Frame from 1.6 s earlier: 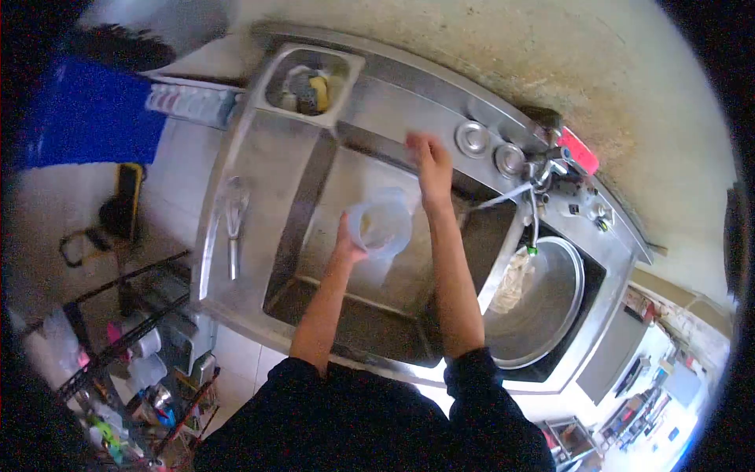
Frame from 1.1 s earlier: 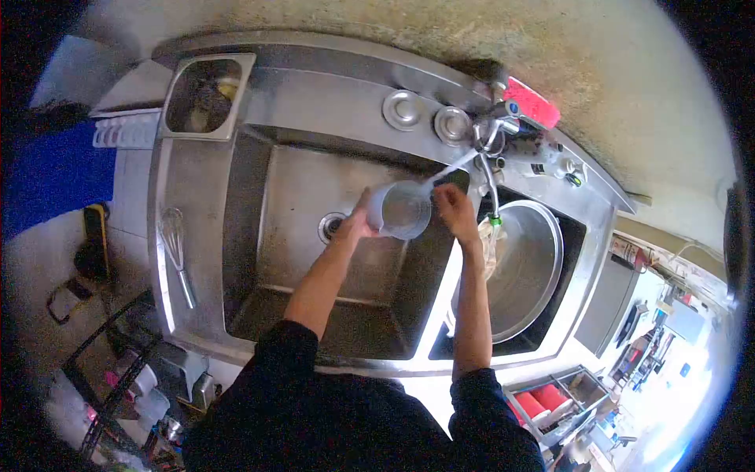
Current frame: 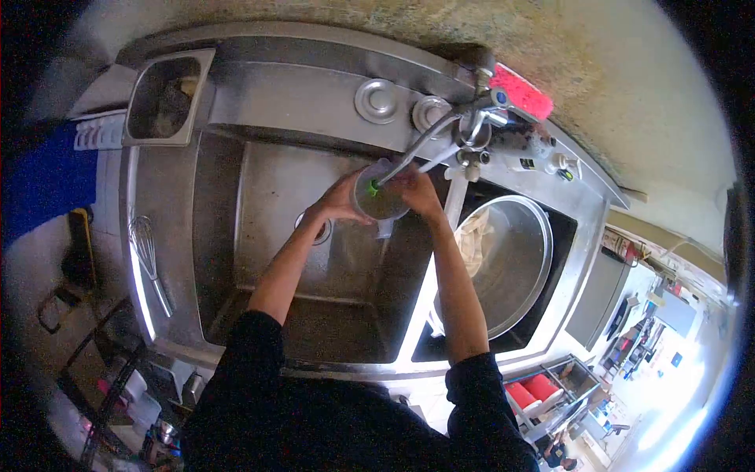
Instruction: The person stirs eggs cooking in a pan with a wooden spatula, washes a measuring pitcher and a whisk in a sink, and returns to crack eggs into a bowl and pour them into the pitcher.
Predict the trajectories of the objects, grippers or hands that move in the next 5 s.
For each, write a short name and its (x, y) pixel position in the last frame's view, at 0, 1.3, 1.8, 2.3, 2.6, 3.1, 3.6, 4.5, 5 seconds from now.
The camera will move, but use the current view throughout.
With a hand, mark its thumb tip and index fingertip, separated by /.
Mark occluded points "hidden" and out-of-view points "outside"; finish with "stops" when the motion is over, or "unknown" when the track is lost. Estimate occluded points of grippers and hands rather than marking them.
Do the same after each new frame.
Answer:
translucent plastic measuring pitcher: (381, 194) (342, 211) (347, 215) (345, 211) (336, 212) (316, 262) (322, 214) (323, 246) (319, 268)
metal faucet spout with green tip: (413, 150) (405, 160) (406, 146) (416, 154) (416, 152) (418, 149) (410, 158) (395, 159) (423, 142)
left hand: (373, 219)/(367, 166) (360, 212)/(346, 229) (336, 218)/(320, 236) (343, 220)/(328, 237) (355, 226)/(336, 225) (329, 216)/(324, 230) (314, 226)/(301, 226) (326, 216)/(313, 220) (306, 218)/(300, 232)
right hand: (388, 184)/(393, 166) (374, 188)/(375, 192) (367, 175)/(367, 171) (381, 205)/(376, 197) (382, 196)/(379, 192) (380, 194)/(384, 185) (372, 199)/(369, 194) (361, 192)/(358, 186) (401, 169)/(394, 165)

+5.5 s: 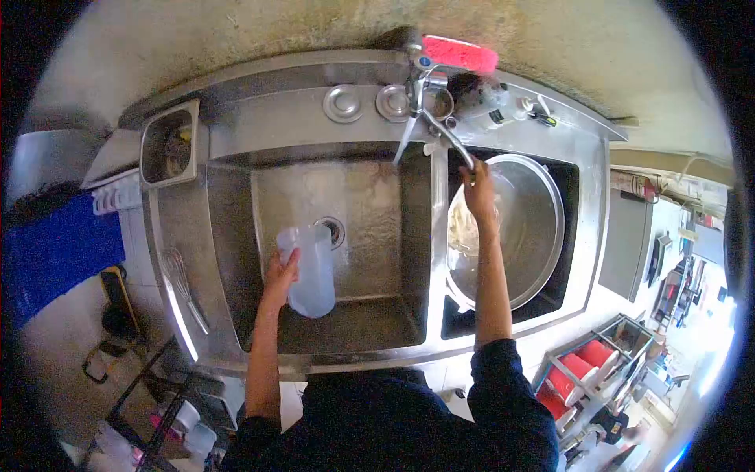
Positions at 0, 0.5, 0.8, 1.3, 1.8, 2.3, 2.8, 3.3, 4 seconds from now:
translucent plastic measuring pitcher: (308, 270) (306, 280) (297, 283) (295, 289) (310, 293) (353, 309) (255, 461) (409, 453) (342, 462)
metal wire whisk: (183, 287) (183, 287) (183, 287) (183, 287) (183, 287) (183, 287) (201, 293) (236, 371) outside
metal faucet spout with green tip: (449, 138) (455, 203) (455, 203) (455, 203) (455, 203) (455, 203) hidden hidden hidden
pale slim faucet spout: (405, 139) (405, 139) (405, 139) (417, 107) hidden hidden hidden hidden hidden
left hand: (298, 251)/(292, 249) (294, 272)/(287, 267) (287, 277)/(281, 273) (284, 284)/(278, 280) (263, 295)/(270, 302) (290, 314)/(297, 312) (283, 467)/(274, 462) (388, 451)/(393, 447) (345, 462)/(347, 458)
right hand: (467, 172)/(477, 157) (442, 99)/(453, 69) (455, 81)/(467, 76) (422, 102)/(439, 107) (351, 308)/(358, 265) (398, 300)/(381, 304) (199, 293)/(198, 276) (207, 341)/(198, 324) outside

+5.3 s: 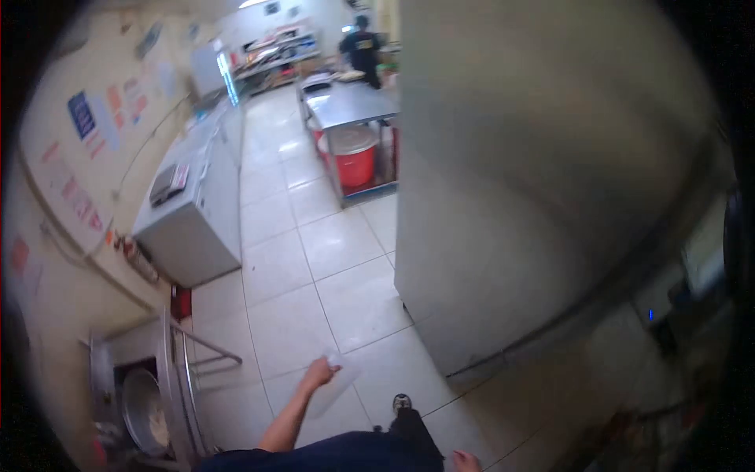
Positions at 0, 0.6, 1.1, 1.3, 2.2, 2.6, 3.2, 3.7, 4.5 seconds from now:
translucent plastic measuring pitcher: (334, 380) (253, 268) (263, 135) (264, 129) (257, 92) (262, 81) (273, 71) (306, 61) (351, 54)
left hand: (338, 367)/(327, 365) (242, 252)/(244, 260) (252, 135)/(254, 139) (253, 119)/(254, 122) (252, 90)/(251, 93) (257, 78)/(256, 79) (270, 70)/(269, 70) (302, 59)/(302, 59) (345, 48)/(345, 48)
right hand: (458, 459)/(461, 451) (341, 230)/(345, 232) (281, 134)/(284, 141) (274, 118)/(273, 128) (261, 88)/(261, 89) (265, 80)/(267, 79) (277, 69)/(278, 69) (305, 61)/(305, 62) (349, 52)/(351, 53)

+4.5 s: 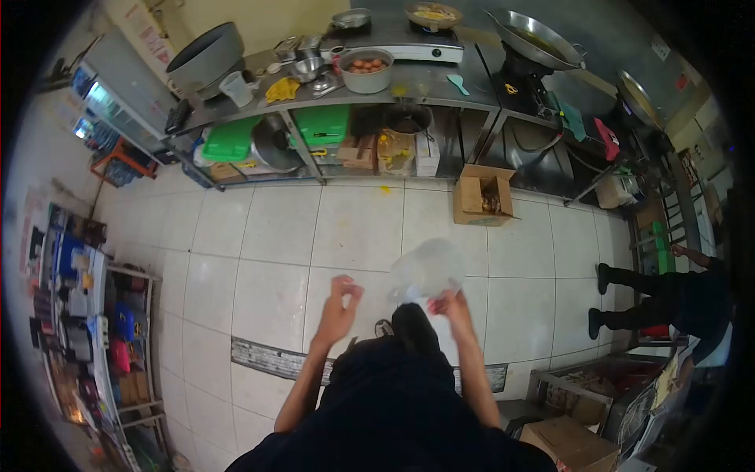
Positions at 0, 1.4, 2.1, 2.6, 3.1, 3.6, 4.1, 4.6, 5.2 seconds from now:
translucent plastic measuring pitcher: (426, 273) (418, 46) (418, 46) (455, 54) stops
stainless steel mixing bowl: (309, 70) (312, 46) (411, 37) (412, 60) stops
left hand: (359, 294)/(354, 286) (301, 74)/(295, 76) (394, 70)/(384, 70) (401, 85)/(391, 84) (412, 73)/(409, 79) (429, 20)/(425, 23) (428, 20)/(434, 25) stops
right hand: (446, 290)/(448, 279) (433, 56)/(436, 59) (436, 44)/(438, 40) (470, 52)/(464, 47) (472, 48)/(466, 45) (442, 16)/(446, 14) (455, 8)/(453, 9) (439, 11)/(439, 11) (457, 16)/(457, 16)

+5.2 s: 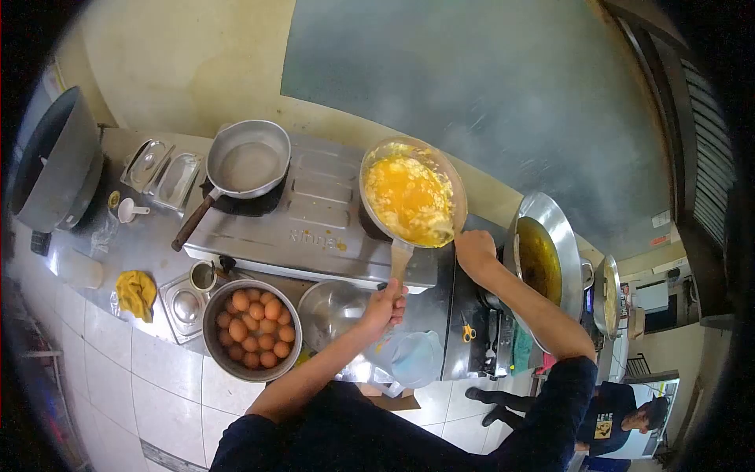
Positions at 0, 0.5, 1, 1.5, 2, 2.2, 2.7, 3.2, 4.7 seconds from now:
pale cooking spatula: (449, 232) (428, 187) (439, 246) (426, 179) (414, 168) (402, 185) (436, 233) (396, 191) (432, 221)
left hand: (395, 278)/(406, 292) (396, 280)/(402, 301) (390, 280)/(400, 295) (389, 282)/(401, 297) (396, 284)/(401, 305) (399, 284)/(405, 305) (393, 284)/(402, 302) (396, 285)/(404, 303) (239, 301)/(260, 308)
right hand: (462, 246)/(461, 238) (448, 205)/(439, 185) (470, 256)/(453, 244) (444, 200)/(439, 183) (423, 179)/(426, 182) (414, 198)/(414, 192) (461, 239)/(448, 230) (420, 210)/(411, 198) (255, 336)/(268, 322)

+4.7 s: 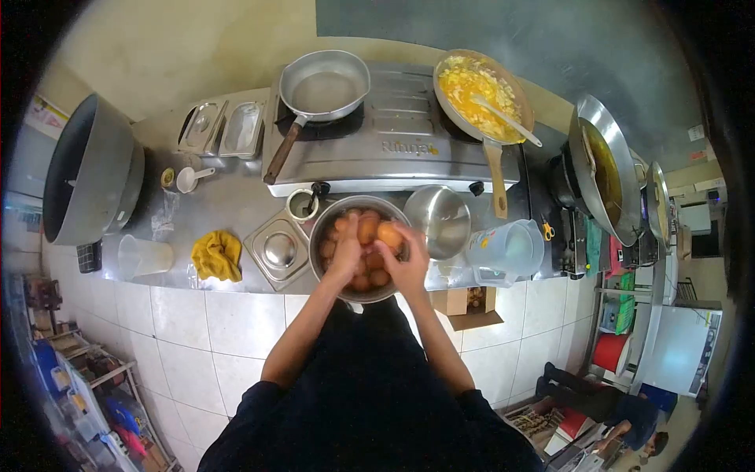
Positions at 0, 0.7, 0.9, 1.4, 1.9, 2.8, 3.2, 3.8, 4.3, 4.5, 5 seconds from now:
brown egg: (389, 235) (465, 225) (465, 226) (464, 225) (478, 272) (500, 285) (420, 241) (450, 216) (471, 255) (526, 311) hidden
brown egg: (367, 229) (447, 206) (453, 211) (447, 214) (477, 255) hidden hidden hidden hidden hidden hidden
brown egg: hidden hidden hidden hidden hidden (381, 238) (397, 237) (432, 214) (431, 231) (375, 247) (371, 241)
left hand: (353, 216)/(373, 220) (453, 211)/(450, 200) (456, 221)/(455, 205) (439, 225)/(450, 205) (467, 254)/(470, 234) (382, 241)/(381, 225) (382, 223)/(401, 217) (443, 227)/(443, 209) (451, 243)/(447, 226) (393, 253)/(393, 234) (383, 251)/(377, 233)
right hand: (380, 244)/(395, 225) (453, 222)/(464, 202) (451, 221)/(459, 200) (450, 225)/(457, 203) (467, 260)/(485, 249) (489, 291)/(510, 277) (409, 253)/(423, 230) (450, 228)/(454, 208) (464, 257)/(479, 244) (513, 305)/(534, 300) (541, 322)/(550, 321)

